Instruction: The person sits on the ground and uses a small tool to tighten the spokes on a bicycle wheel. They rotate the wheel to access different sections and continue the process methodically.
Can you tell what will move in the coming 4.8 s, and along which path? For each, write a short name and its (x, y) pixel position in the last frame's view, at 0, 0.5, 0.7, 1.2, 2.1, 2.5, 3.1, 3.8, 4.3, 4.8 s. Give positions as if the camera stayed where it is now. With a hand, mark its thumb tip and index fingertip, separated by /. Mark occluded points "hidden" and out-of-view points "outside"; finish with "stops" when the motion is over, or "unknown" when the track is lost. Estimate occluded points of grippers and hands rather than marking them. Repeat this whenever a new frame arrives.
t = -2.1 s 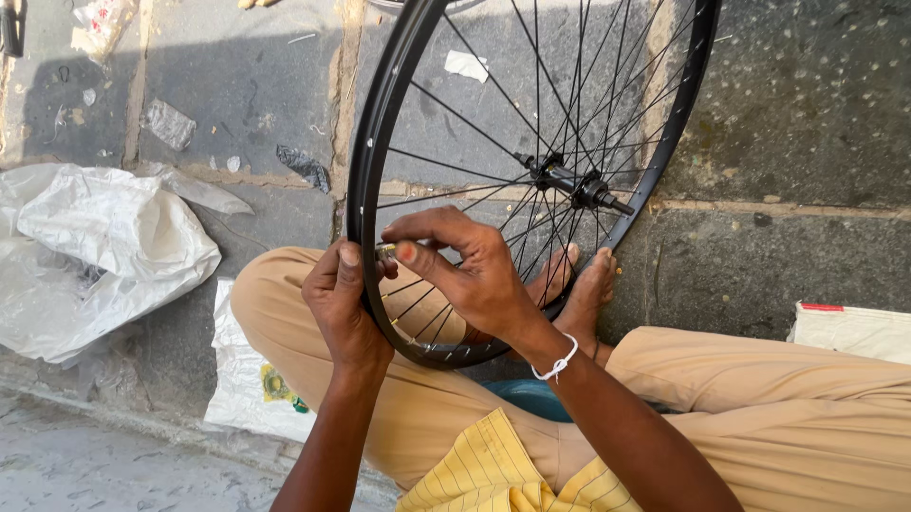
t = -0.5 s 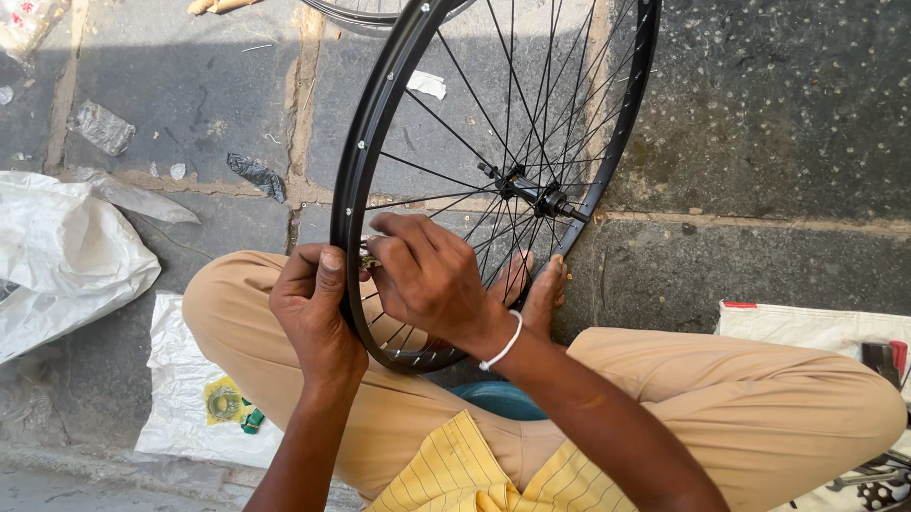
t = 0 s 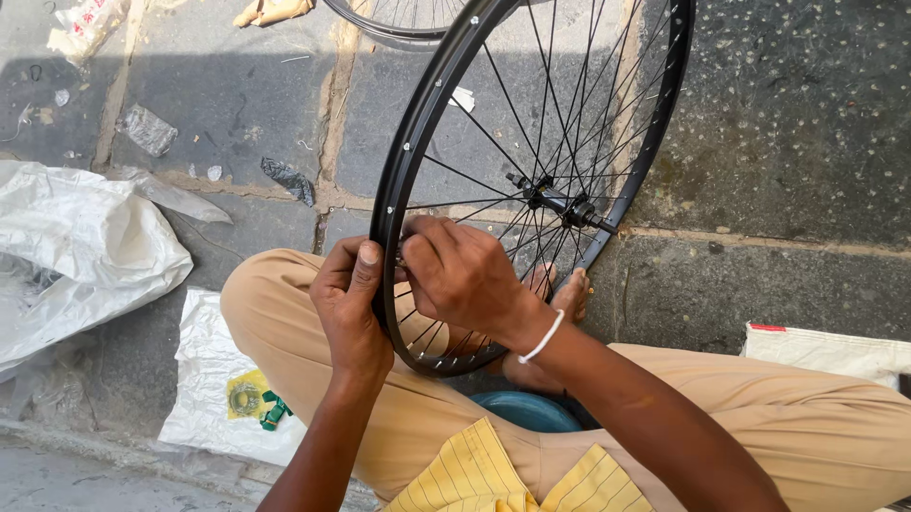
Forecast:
right hand: (407, 255)/(409, 241) (406, 277)/(401, 228) (403, 256)/(412, 237) (405, 258)/(409, 247) (404, 258)/(416, 245) (404, 281)/(392, 223) (407, 260)/(423, 240) (410, 276)/(420, 260) (405, 253)/(415, 235) (401, 264)/(418, 248)

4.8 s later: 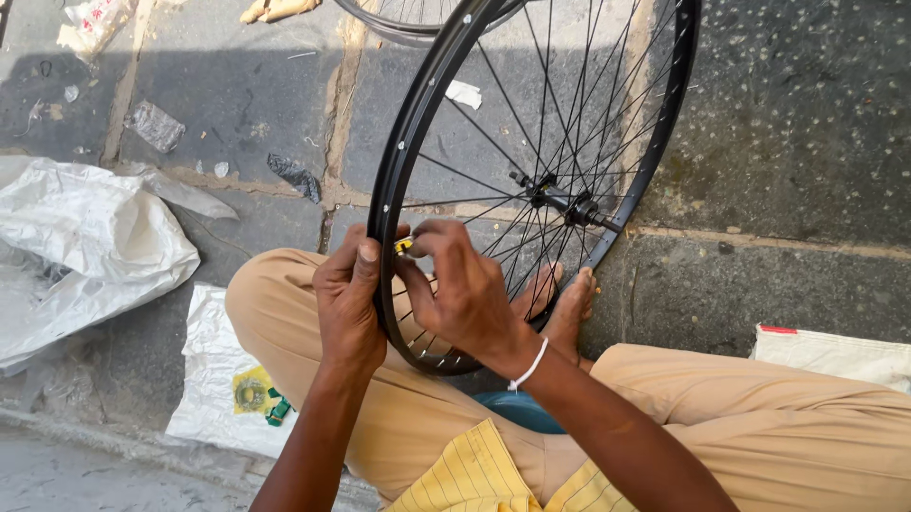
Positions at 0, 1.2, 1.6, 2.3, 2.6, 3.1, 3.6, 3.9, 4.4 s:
black spoked bicycle wheel: (544, 179) (543, 181) (541, 182) (540, 179) (533, 182) (519, 186) (534, 174) stops
small round metal spoke wrench: (403, 246) (404, 252) (403, 250) (404, 249) (401, 250) (411, 235) (408, 274) stops
left hand: (371, 249)/(398, 239) (371, 246)/(393, 244) (368, 248)/(389, 244) (371, 252)/(395, 243) (369, 252)/(390, 250) (343, 188)/(376, 234) (372, 272)/(397, 298) (365, 268)/(385, 275) (366, 271)/(385, 270)
right hand: (400, 261)/(417, 245) (403, 275)/(420, 263) (406, 274)/(419, 259) (407, 273)/(414, 259) (406, 278)/(414, 271) (410, 256)/(417, 238) (414, 295)/(411, 253) (409, 298)/(414, 264) (417, 283)/(417, 253)

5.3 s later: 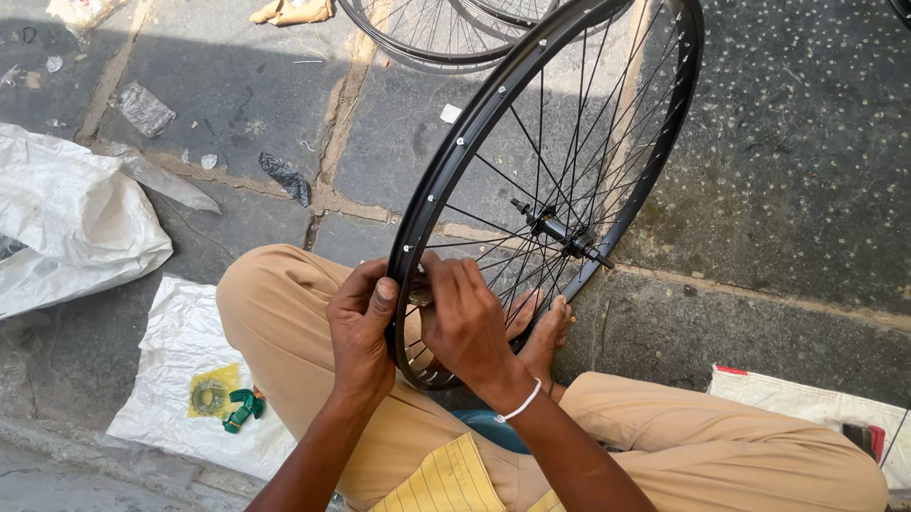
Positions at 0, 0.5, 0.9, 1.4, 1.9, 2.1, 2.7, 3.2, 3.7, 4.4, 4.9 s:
left hand: (385, 290)/(397, 276) (386, 276)/(397, 280) (384, 279)/(399, 280) (390, 279)/(400, 285) (386, 271)/(398, 274) (388, 280)/(401, 274) (380, 269)/(394, 272) (384, 275)/(397, 274) (387, 281)/(396, 278) (375, 279)/(384, 291) (372, 283)/(383, 282)
right hand: (430, 285)/(425, 243) (415, 312)/(414, 273) (426, 289)/(419, 252) (418, 305)/(418, 268) (427, 303)/(428, 285) (416, 303)/(414, 262) (416, 298)/(433, 236) (427, 300)/(424, 282) (423, 290)/(427, 274) (420, 318)/(420, 270) (404, 321)/(398, 270)

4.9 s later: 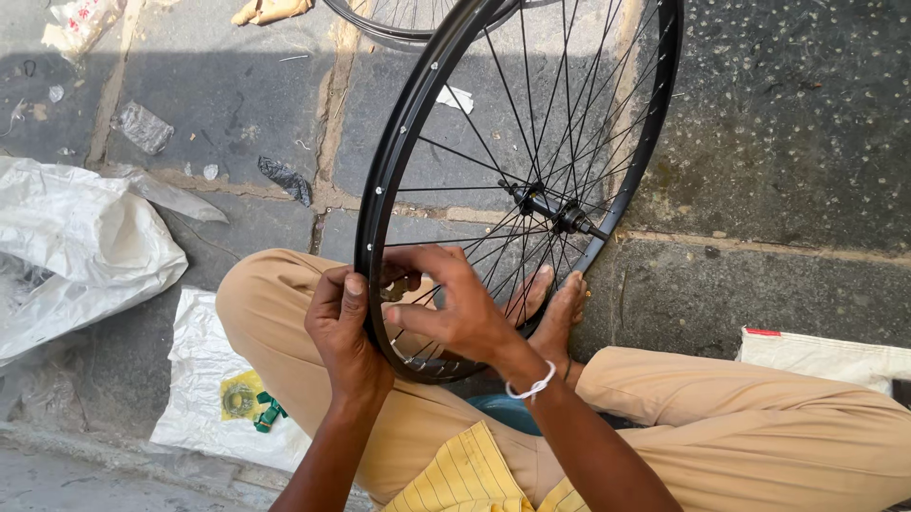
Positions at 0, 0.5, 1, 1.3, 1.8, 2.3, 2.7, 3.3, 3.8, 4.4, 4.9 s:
small round metal spoke wrench: (393, 284) (394, 275) (392, 279) (396, 282) (390, 275) (397, 283) (390, 279) (398, 283) (388, 285) (404, 278) (411, 267)
left hand: (353, 282)/(368, 279) (354, 278)/(368, 277) (352, 283)/(366, 284) (357, 286)/(366, 274) (354, 279)/(369, 280) (356, 285)/(369, 284) (356, 286)/(376, 289) (359, 284)/(374, 279) (356, 286)/(368, 287) (369, 279)/(387, 265) (369, 276)/(382, 262)
right hand: (392, 318)/(381, 265) (396, 294)/(409, 260) (392, 309)/(384, 262) (394, 302)/(385, 252) (403, 302)/(411, 278) (396, 305)/(390, 256) (395, 317)/(389, 252) (402, 298)/(391, 259) (399, 316)/(381, 262) (405, 284)/(411, 258) (405, 286)/(406, 247)

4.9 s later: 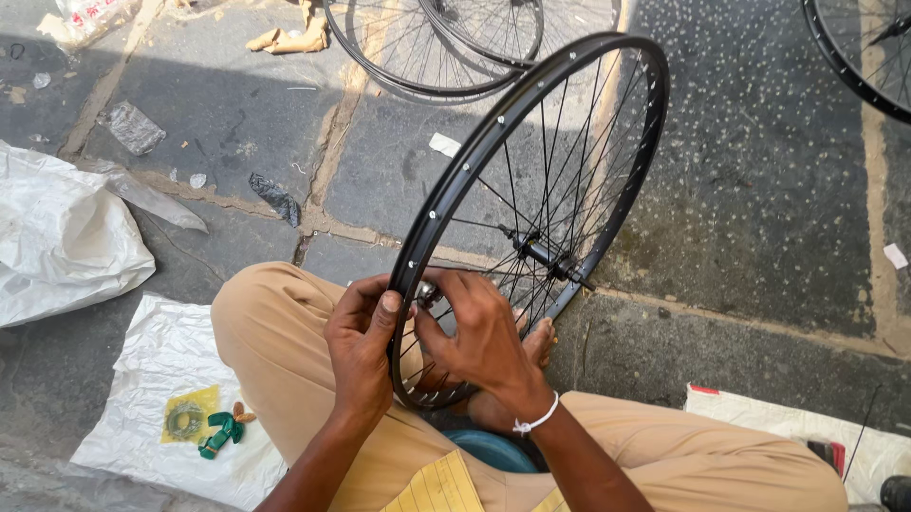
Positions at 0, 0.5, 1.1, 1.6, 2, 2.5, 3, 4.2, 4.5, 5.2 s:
small round metal spoke wrench: (426, 294) (467, 302) (423, 332) (425, 327) (426, 323) (421, 323) (415, 321) (418, 290) stops
left hand: (391, 297)/(400, 287) (404, 306)/(394, 339) (392, 318)/(400, 323) (391, 321)/(405, 313) (392, 324)/(407, 311) (385, 314)/(396, 318) (384, 315)/(394, 312) (413, 300)/(435, 296) (408, 288)/(432, 284) (414, 290)/(436, 292)
right hand: (418, 311)/(423, 276) (459, 314)/(474, 284) (428, 336)/(425, 319) (420, 337)/(432, 305) (428, 333)/(426, 298) (415, 345)/(420, 298) (428, 344)/(431, 325) (434, 348)/(439, 310) (434, 366)/(437, 328) (418, 384)/(423, 340)

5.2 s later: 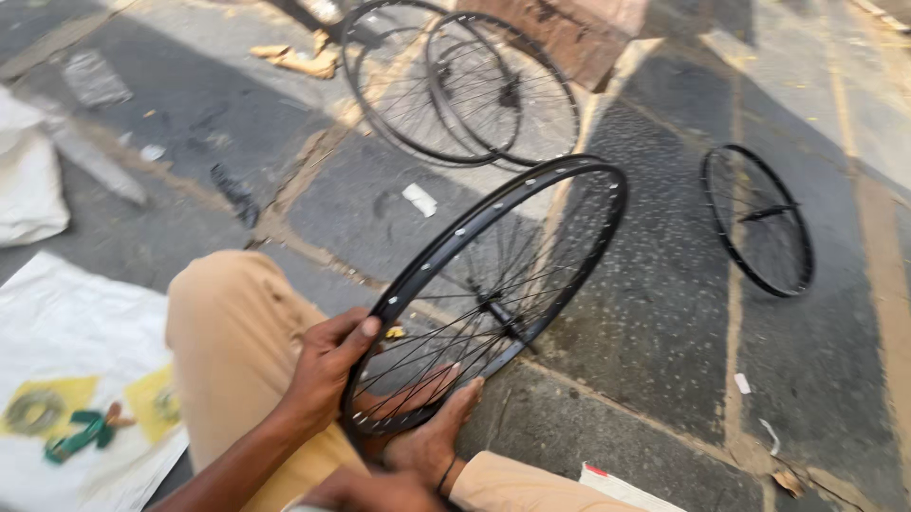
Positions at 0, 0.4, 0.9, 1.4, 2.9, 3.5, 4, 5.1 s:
black spoked bicycle wheel: (490, 299) (481, 267) (457, 278) (448, 281) (470, 291) (497, 301) (499, 300) (513, 295)
white keypad mobile phone: hidden (322, 471) (339, 493) outside outside stops
left hand: (375, 324)/(391, 331) (382, 298)/(401, 308) (382, 302)/(405, 307) (378, 302)/(401, 307) (391, 327)/(393, 312) (356, 332)/(358, 341) (356, 328)/(356, 342) (359, 311)/(378, 320)
right hand: (372, 417)/(378, 375) (343, 483)/(345, 453) (356, 493)/(359, 464) outside/(343, 495) (406, 332)/(401, 296) (383, 372)/(395, 316) (381, 366)/(394, 331) (381, 360)/(405, 342)

